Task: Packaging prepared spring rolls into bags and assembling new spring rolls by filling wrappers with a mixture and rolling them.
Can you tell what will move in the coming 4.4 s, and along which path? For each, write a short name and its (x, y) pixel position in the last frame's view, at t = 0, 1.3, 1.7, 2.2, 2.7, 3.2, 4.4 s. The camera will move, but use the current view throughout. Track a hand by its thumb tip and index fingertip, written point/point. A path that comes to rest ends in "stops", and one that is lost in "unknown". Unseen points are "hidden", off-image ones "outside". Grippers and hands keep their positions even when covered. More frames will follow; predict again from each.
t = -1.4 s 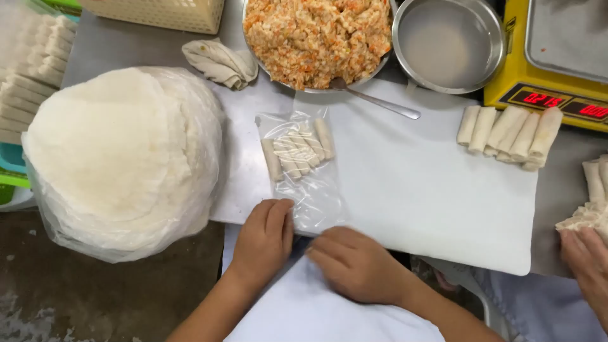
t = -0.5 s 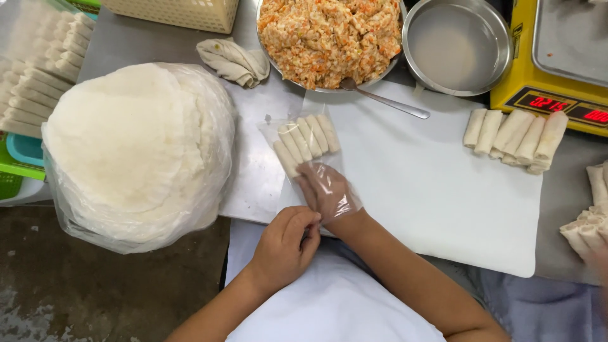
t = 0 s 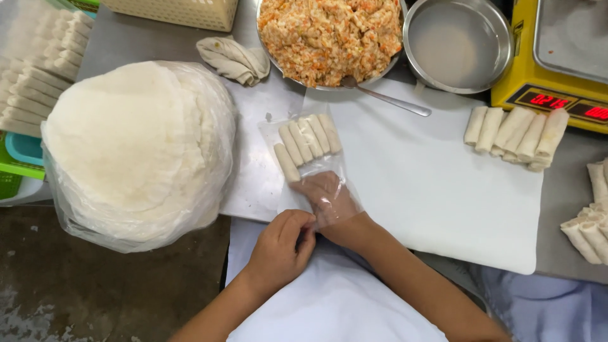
clear plastic bag of spring rolls: (311, 161) (308, 173) (307, 172) (306, 177) (308, 179) (305, 175) (308, 172)
left hand: (306, 229)/(311, 219) (287, 132)/(286, 121) (282, 133)/(285, 122) (267, 149)/(272, 143) (277, 153)/(275, 142) (279, 169)/(282, 151) (289, 141)/(289, 139)
right hand: (303, 213)/(293, 185) (326, 191)/(313, 172) (324, 195)/(311, 170) (325, 205)/(301, 189) (320, 207)/(297, 198) (307, 194)/(290, 187) (308, 203)/(286, 195)

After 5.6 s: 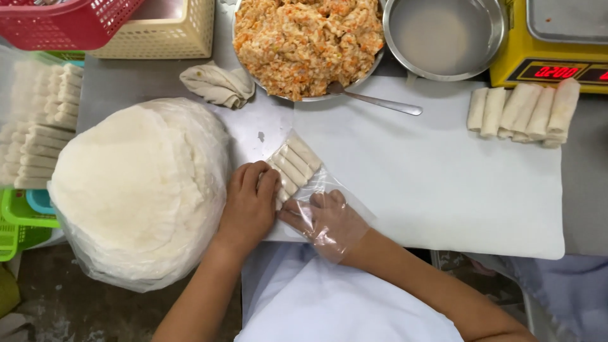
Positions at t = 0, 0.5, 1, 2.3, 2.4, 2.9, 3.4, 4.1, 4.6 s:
clear plastic bag of spring rolls: (306, 186) (308, 183) (317, 201) outside outside outside stops
bunch of spring rolls: (552, 111) (552, 111) (552, 111) (552, 111) (552, 111) (557, 111) (576, 133) outside outside
left hand: (278, 182)/(276, 174) (294, 154)/(289, 144) (317, 183)/(324, 151) (292, 213)/(297, 204) (297, 213)/(301, 207) stops
right hand: (306, 228)/(299, 227) (304, 199)/(307, 202) (334, 255)/(321, 219) outside outside (546, 115)/(571, 100) (570, 138)/(593, 112) (596, 135)/outside outside

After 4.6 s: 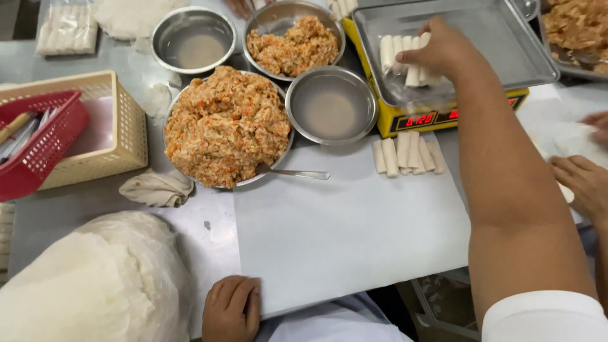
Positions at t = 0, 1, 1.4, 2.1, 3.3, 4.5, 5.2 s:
bunch of spring rolls: (420, 59) (432, 63) (432, 63) (432, 63) (432, 63) (432, 63) (435, 67)
single spring roll: (379, 157) (379, 157) (379, 157) (375, 159) (385, 190) stops
single spring roll: (390, 158) (390, 158) (392, 153) (383, 152) (385, 175) stops
single spring roll: hidden hidden hidden hidden (442, 151) (458, 69) hidden
right hand: (398, 58)/(422, 37) (494, 123)/(482, 119) (385, 166)/(394, 144) (385, 163)/(389, 153) (440, 136)/(436, 123) (471, 51)/(473, 46) (421, 59)/(444, 50)

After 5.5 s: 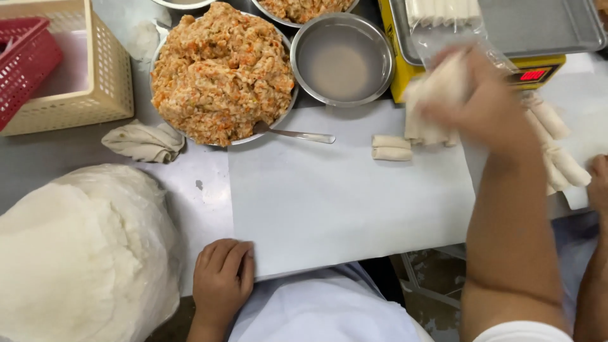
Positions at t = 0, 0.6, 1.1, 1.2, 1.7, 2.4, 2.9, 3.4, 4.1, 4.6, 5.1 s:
clear plastic bag of spring rolls: (447, 25) (447, 25) (447, 25) (447, 25) (440, 37) (255, 230) (235, 211) (216, 208) stops
bunch of spring rolls: (437, 90) (357, 204) (360, 191) (360, 190) (363, 191) (363, 191) (360, 189) (362, 189) (327, 224) (327, 231) (321, 238)
single spring roll: (391, 154) (391, 154) (381, 166) (388, 184) (388, 192) stops
single spring roll: (390, 142) (380, 137) (385, 128) stops
left hand: (246, 250)/(250, 247) (348, 233)/(345, 207) (351, 221)/(346, 191) (350, 222)/(344, 191) (338, 231)/(335, 204) (157, 261)/(149, 238) (234, 211)/(235, 183) (313, 235)/(317, 221) (315, 245)/(316, 229) (311, 245)/(318, 234) (299, 245)/(306, 242)
right hand: (427, 107)/(433, 64) (379, 147)/(388, 135) (378, 174)/(383, 169) (388, 192)/(392, 187) (453, 86)/(469, 60) (345, 236)/(342, 207) (349, 215)/(349, 211) (350, 212)/(358, 197) (342, 223)/(336, 214) (362, 232)/(360, 218) (334, 239)/(332, 230)

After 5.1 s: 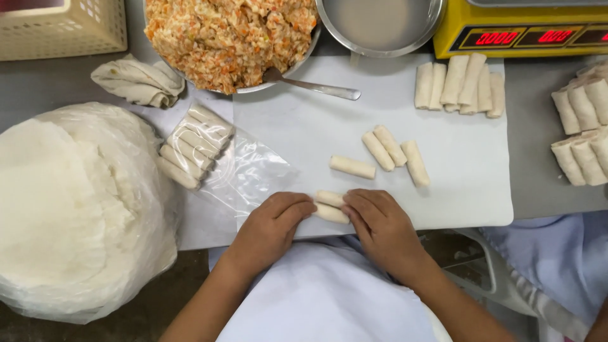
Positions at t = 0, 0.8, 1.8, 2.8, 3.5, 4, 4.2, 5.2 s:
bunch of spring rolls: (331, 206) (329, 208) (326, 207) (331, 202) (336, 193) (343, 188) (339, 191) (326, 190)
single spring roll: (415, 163) (432, 167) (333, 201) hidden hidden hidden hidden hidden
left hand: (306, 212)/(313, 209) (348, 218)/(340, 211) (345, 224)/(327, 185) (349, 221)/(334, 175) (359, 222)/(344, 170) (360, 221)/(342, 171) (350, 232)/(341, 175) (295, 184)/(299, 133)
right hand: (345, 209)/(344, 200) (422, 180)/(433, 174) (393, 157)/(398, 140) (345, 199)/(339, 191) (361, 203)/(350, 192) (360, 182)/(360, 169) (361, 180)/(358, 166) (305, 239)/(318, 195)

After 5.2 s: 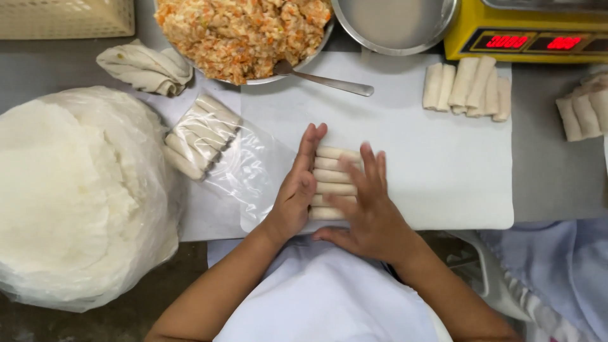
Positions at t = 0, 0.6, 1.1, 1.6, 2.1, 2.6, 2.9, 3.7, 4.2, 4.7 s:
bunch of spring rolls: (334, 183) (334, 176) (330, 186) (345, 164) (332, 171) (327, 190) (292, 217) (271, 193) (260, 180) (255, 182)
left hand: (307, 176)/(310, 125) (319, 176)/(318, 130) (328, 177)/(324, 137) (250, 150)/(227, 114) (274, 198)/(280, 194) (268, 200)/(277, 190) (252, 208)/(257, 190) (255, 222)/(252, 206) (261, 223)/(259, 211) (291, 199)/(286, 187)
right hand: (311, 232)/(326, 188) (317, 217)/(324, 207) (315, 213)/(320, 167) (318, 194)/(345, 140) (307, 199)/(327, 144) (314, 216)/(323, 168) (297, 247)/(286, 218) (261, 212)/(255, 190) (279, 207)/(289, 179) (296, 170)/(296, 163)

